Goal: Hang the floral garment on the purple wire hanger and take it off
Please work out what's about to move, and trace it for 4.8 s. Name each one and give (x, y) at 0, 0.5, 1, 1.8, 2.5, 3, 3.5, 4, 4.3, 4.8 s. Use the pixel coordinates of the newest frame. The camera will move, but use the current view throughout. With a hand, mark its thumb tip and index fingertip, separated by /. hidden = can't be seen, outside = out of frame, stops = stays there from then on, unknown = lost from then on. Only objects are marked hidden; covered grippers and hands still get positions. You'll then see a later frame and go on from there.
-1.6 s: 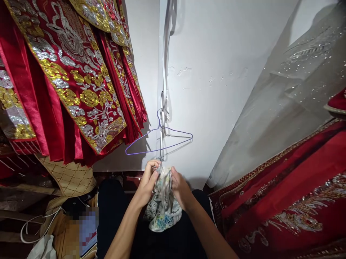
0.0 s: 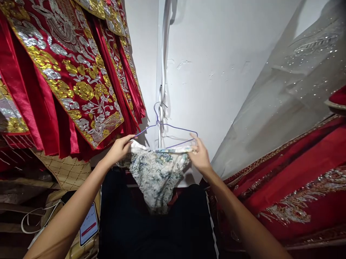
white floral garment: (158, 174) (169, 165) (161, 166) (123, 207) (157, 163) (155, 163) (154, 162) (157, 160) (167, 159) (158, 160)
purple wire hanger: (161, 133) (160, 129) (158, 128) (125, 152) (160, 126) (163, 128) stops
left hand: (133, 142)/(138, 138) (129, 134)/(129, 133) (133, 135)/(134, 136) (140, 126)/(150, 140) (143, 166)/(144, 163) (153, 174)/(157, 174) (151, 176)/(151, 177) (149, 191)/(149, 183) (160, 190)/(162, 191) (167, 195)/(167, 197)
right hand: (188, 152)/(190, 135) (199, 139)/(193, 144) (195, 145)/(183, 144) (165, 168)/(164, 142) (176, 157)/(177, 138) (163, 174)/(162, 189) (161, 186)/(161, 193) (153, 186)/(154, 196) (159, 188)/(158, 196) (171, 138)/(171, 142)

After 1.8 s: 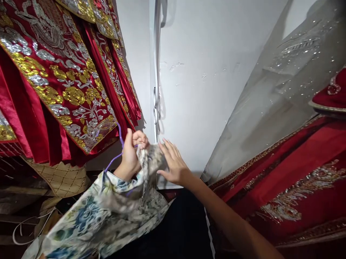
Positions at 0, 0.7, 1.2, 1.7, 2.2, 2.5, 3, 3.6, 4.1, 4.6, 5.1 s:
white floral garment: (116, 212) (152, 165) (151, 165) (150, 165) (153, 162) (164, 160) (154, 162) (153, 172) (151, 170) (155, 171) (166, 182)
purple wire hanger: (118, 157) (155, 128) (157, 130) stops
left hand: (133, 129)/(145, 143) (139, 169)/(141, 165) (149, 177)/(153, 176) (147, 179)/(147, 179) (146, 193)/(146, 185) (157, 192)/(159, 193) (163, 197)/(164, 199) (157, 145)/(161, 141) (159, 140)/(161, 140) (121, 162)/(121, 168) (177, 188)/(178, 190)
right hand: (160, 170)/(159, 144) (171, 159)/(172, 140) (159, 176)/(159, 191) (157, 188)/(157, 195) (150, 189)/(151, 198) (156, 190)/(155, 198) (166, 140)/(166, 144) (160, 146)/(158, 150) (162, 146)/(160, 150) (158, 179)/(158, 188) (171, 166)/(163, 175)

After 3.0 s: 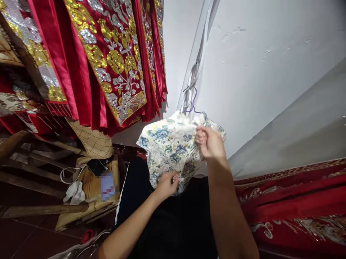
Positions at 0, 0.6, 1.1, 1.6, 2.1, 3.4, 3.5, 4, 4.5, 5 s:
white floral garment: (177, 147) (180, 156) (178, 154) (177, 156) (192, 168) (174, 158) (177, 158) (187, 156) (189, 153) (203, 152)
purple wire hanger: (192, 113) (192, 113) (192, 113) (192, 113) (192, 113) (192, 113) (199, 122) (196, 120) (195, 115) (219, 104)
left hand: (180, 182)/(180, 183) (190, 130)/(194, 127) (194, 125)/(196, 126) (144, 141)/(143, 147) (207, 178)/(208, 179) (151, 131)/(152, 131) (159, 124)/(162, 126) (162, 119)/(167, 119) (156, 120)/(151, 122) (181, 110)/(182, 101)
right hand: (199, 127)/(198, 131) (192, 131)/(189, 135) (192, 133)/(189, 136) (180, 164)/(181, 173) (198, 154)/(186, 161) (203, 145)/(201, 148) (201, 147)/(202, 150) (235, 146)/(231, 141) (239, 129)/(223, 130) (264, 135)/(252, 131)

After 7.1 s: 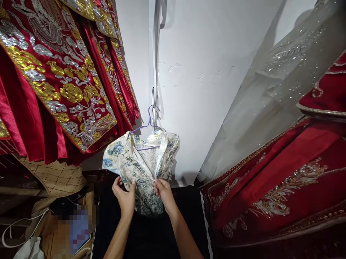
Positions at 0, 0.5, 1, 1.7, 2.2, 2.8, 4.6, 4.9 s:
white floral garment: (145, 169) (153, 162) (151, 167) (149, 168) (168, 174) (152, 179) (157, 169) (157, 161)
purple wire hanger: (150, 135) (150, 135) (150, 135) (150, 135) (150, 135) (150, 135) (148, 130) (134, 123)
left hand: (135, 182)/(121, 177) (153, 189)/(154, 194) (148, 154)/(147, 145) (120, 163)/(120, 169) (173, 178)/(177, 179) (138, 183)/(138, 188) (128, 137)/(127, 132) (128, 132)/(126, 128)
right hand: (155, 179)/(155, 188) (153, 163)/(151, 168) (155, 145)/(153, 150) (146, 188)/(147, 198) (174, 160)/(159, 164) (160, 143)/(157, 139) (182, 142)/(173, 146) (203, 128)/(176, 131)

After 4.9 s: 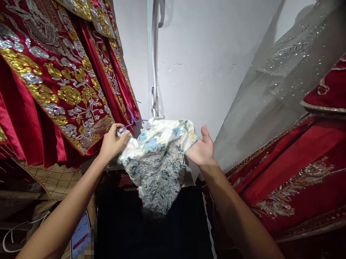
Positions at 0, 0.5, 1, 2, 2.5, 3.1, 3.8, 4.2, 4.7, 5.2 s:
white floral garment: (158, 162) (110, 215) (155, 160) (151, 166) (152, 165) (155, 167) (154, 164) (158, 163) (146, 171) (152, 169)
purple wire hanger: (134, 124) (123, 155) (155, 125) (152, 139) stops
left hand: (128, 133)/(126, 128) (141, 132)/(153, 137) (140, 166)/(142, 164) (145, 188)/(138, 178) (158, 191)/(159, 195) (156, 147)/(156, 149) (113, 145)/(113, 145) (113, 156)/(115, 159) (109, 160)/(113, 163) unknown
right hand: (204, 127)/(177, 131) (151, 173)/(149, 148) (176, 146)/(179, 126) (155, 185)/(156, 194) (166, 134)/(163, 140) (159, 147)/(158, 154) (165, 174)/(163, 182) (160, 178)/(159, 188) (158, 173)/(156, 183) (162, 178)/(162, 189)

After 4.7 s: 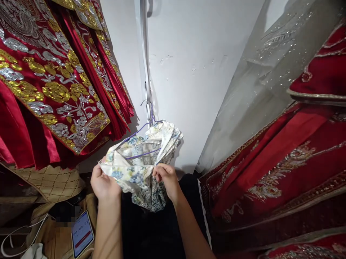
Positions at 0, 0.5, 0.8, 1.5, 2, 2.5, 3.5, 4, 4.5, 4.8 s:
white floral garment: (143, 165) (149, 164) (159, 168) (164, 173) (167, 187) (156, 182) (146, 173) (157, 164) (159, 160) (160, 160)
purple wire hanger: (147, 137) (147, 137) (147, 137) (147, 137) (147, 137) (147, 137) (156, 135) (156, 128) (151, 124) (154, 125)
right hand: (156, 167)/(154, 176) (160, 172)/(160, 182) (153, 184)/(155, 195) (170, 164)/(167, 163) (166, 166)/(160, 173) (165, 154)/(162, 151) (169, 155)/(166, 155) (189, 141)/(190, 132) unknown

